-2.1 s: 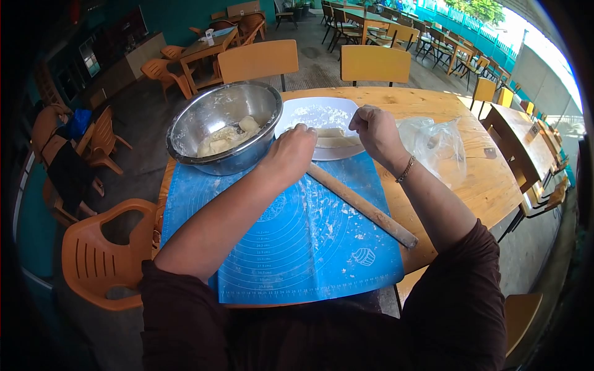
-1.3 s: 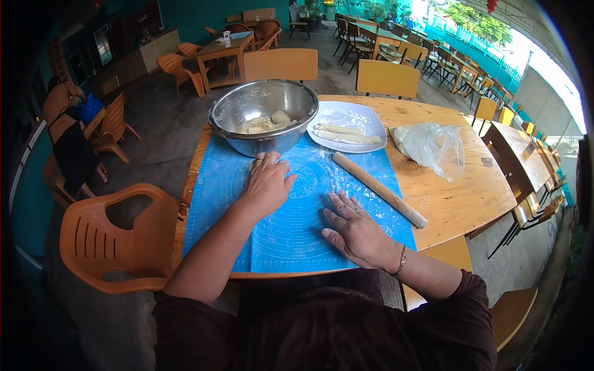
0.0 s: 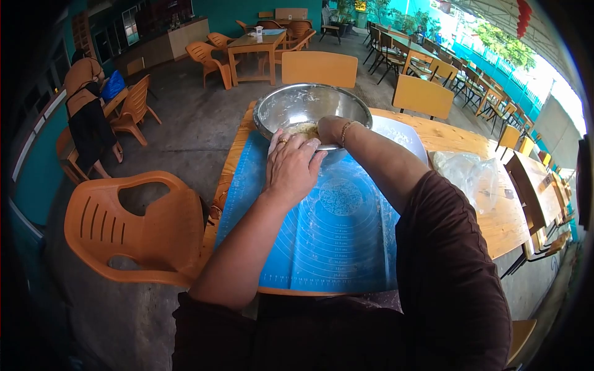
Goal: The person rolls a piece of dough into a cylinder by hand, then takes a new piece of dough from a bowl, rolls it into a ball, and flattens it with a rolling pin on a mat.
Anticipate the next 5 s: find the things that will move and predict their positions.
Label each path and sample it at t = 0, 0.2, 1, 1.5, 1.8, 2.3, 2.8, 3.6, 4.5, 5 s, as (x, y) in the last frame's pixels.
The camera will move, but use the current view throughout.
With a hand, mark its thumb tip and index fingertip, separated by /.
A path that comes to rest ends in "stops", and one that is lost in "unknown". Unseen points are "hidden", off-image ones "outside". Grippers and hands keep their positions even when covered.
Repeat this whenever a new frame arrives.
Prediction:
small piece of dough: hidden hidden hidden hidden hidden hidden hidden (350, 105) (393, 91) (419, 131)
large lump of dough: (303, 132) (306, 132) (317, 121) (316, 109) (323, 111) (330, 141) (329, 117) (353, 117) (332, 139) (327, 142)
left hand: (321, 151)/(314, 140) (327, 153)/(321, 143) (332, 154)/(324, 148) (334, 154)/(327, 147) (333, 154)/(324, 145) (325, 147)/(317, 142) (323, 133)/(301, 100) (364, 114)/(347, 112) (330, 110)/(320, 104) (313, 115)/(295, 108)
right hand: (317, 148)/(323, 140) (319, 146)/(324, 135) (319, 100)/(314, 96) (324, 72)/(327, 66) (318, 65)/(329, 69) (317, 145)/(323, 133) (323, 110)/(323, 103) (345, 113)/(350, 107) (389, 99)/(396, 99) (427, 137)/(408, 130)

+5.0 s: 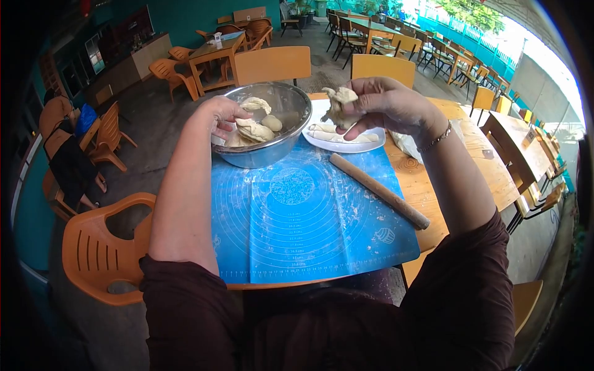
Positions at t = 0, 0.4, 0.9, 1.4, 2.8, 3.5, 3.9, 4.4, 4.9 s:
small piece of dough: (341, 104) (325, 171) (300, 184) hidden hidden hidden hidden (308, 168) (298, 190)
left hand: (252, 112)/(237, 109) (259, 117)/(249, 116) (287, 153)/(308, 166) (293, 159)/(323, 161) (285, 158)/(311, 152) (283, 159)/(316, 145) (302, 160)/(318, 153) (304, 162)/(297, 158) (306, 164)/(314, 160)
right hand: (347, 108)/(332, 106) (337, 173)/(329, 171) (309, 206)/(303, 189) (269, 237)/(264, 193) (276, 192)/(290, 149) (309, 144)/(304, 135) (314, 142)/(308, 128) (304, 162)/(301, 162) (305, 168)/(301, 165)

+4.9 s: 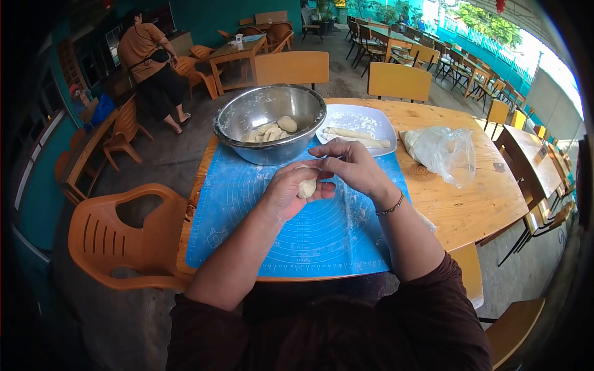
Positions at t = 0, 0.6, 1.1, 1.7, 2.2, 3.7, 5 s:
left hand: (317, 163)/(325, 160) (291, 154)/(312, 156) (293, 153)/(317, 153) (298, 153)/(320, 152) (306, 155)/(331, 148) (285, 142)/(316, 162) (297, 162)/(311, 161)
right hand: (316, 166)/(313, 164) (297, 168)/(309, 150) (296, 167)/(304, 143) (294, 174)/(309, 145) (308, 153)/(327, 127) (305, 160)/(297, 165) (307, 157)/(302, 170)

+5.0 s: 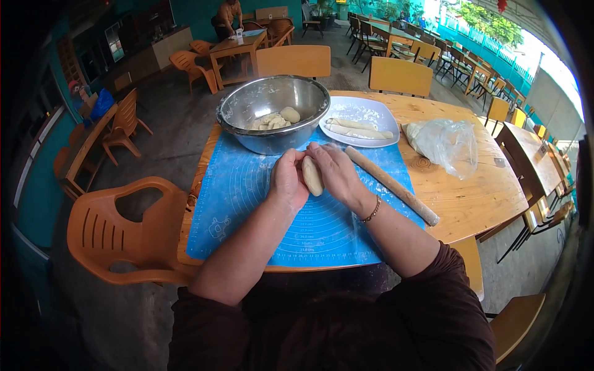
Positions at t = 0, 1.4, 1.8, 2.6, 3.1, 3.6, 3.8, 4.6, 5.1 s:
wooden rolling pin: (394, 185) (394, 185) (394, 185) (394, 185) (394, 185) (388, 178) (395, 178) (357, 199) (329, 201)
small piece of dough: (312, 175) hidden hidden hidden (326, 193) (329, 212) (325, 220) stops
left hand: (301, 151)/(315, 150) (297, 140)/(326, 134) (305, 140)/(334, 133) (309, 142)/(326, 141) (333, 185)/(323, 168) (325, 204)/(316, 188) (277, 242)/(277, 237) unknown
right hand: (312, 145)/(306, 159) (308, 153)/(310, 131) (314, 145)/(321, 118) (311, 142)/(331, 109) (372, 158)/(378, 150) (404, 192)/(399, 184) (413, 199)/(409, 184) (384, 215)/(380, 200) (358, 214)/(352, 198)

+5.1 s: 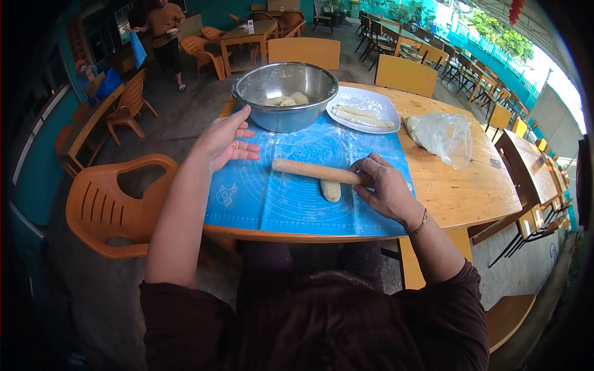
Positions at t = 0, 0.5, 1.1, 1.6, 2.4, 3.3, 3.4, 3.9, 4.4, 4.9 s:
wooden rolling pin: (332, 173) (338, 179) (328, 177) (329, 179) (324, 194) (325, 185) (324, 183) (324, 173) (323, 164) (327, 186)
left hand: (248, 106)/(247, 123) (255, 94)/(253, 96) (321, 148)/(310, 142) (320, 151)/(307, 142) (314, 181)/(299, 150) (313, 163)/(295, 142) (312, 162)/(295, 142) (300, 150)/(288, 141) (304, 137)/(297, 134) (328, 215)/(332, 156)
right hand: (359, 187)/(354, 172) (358, 195)/(354, 179) (347, 186)/(337, 171) (336, 158)/(330, 146) (328, 178)/(347, 149) (325, 160)/(344, 135) (324, 157)/(344, 133) (322, 143)/(339, 132) (324, 129)/(339, 121) (327, 170)/(346, 143)

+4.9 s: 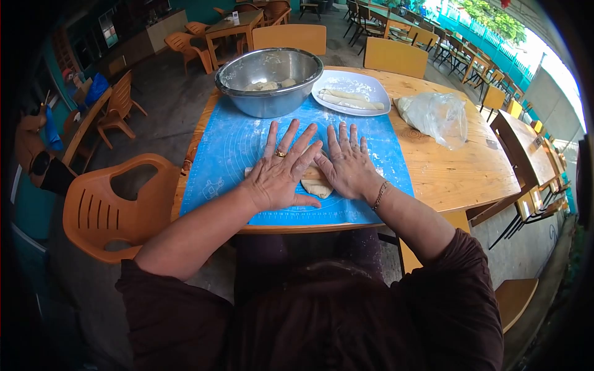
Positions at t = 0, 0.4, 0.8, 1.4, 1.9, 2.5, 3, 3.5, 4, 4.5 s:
wooden rolling pin: (316, 173) (315, 187) (312, 205) (322, 183) (311, 189) (296, 186) (289, 157) (318, 171) (370, 144) (363, 153)
small piece of dough: (316, 183) (316, 183) (316, 183) (316, 183) (316, 183) (316, 183) (316, 183) (316, 183) (315, 178) (321, 149)
left hand: (318, 203)/(319, 141) (313, 215)/(315, 152) (304, 230)/(303, 182) (303, 208)/(302, 188) (303, 210)/(300, 179) (291, 202)/(267, 166) (262, 178)/(259, 167) (293, 164)/(304, 152) (319, 160)/(315, 136) (323, 141)/(319, 140)
right hand: (315, 156)/(333, 128) (319, 205)/(336, 161) (329, 244)/(328, 199) (359, 170)/(341, 161) (314, 162)/(316, 128) (289, 153)/(296, 123) (303, 159)/(303, 132) (340, 204)/(337, 171) (370, 163)/(371, 151) (344, 176)/(346, 171)

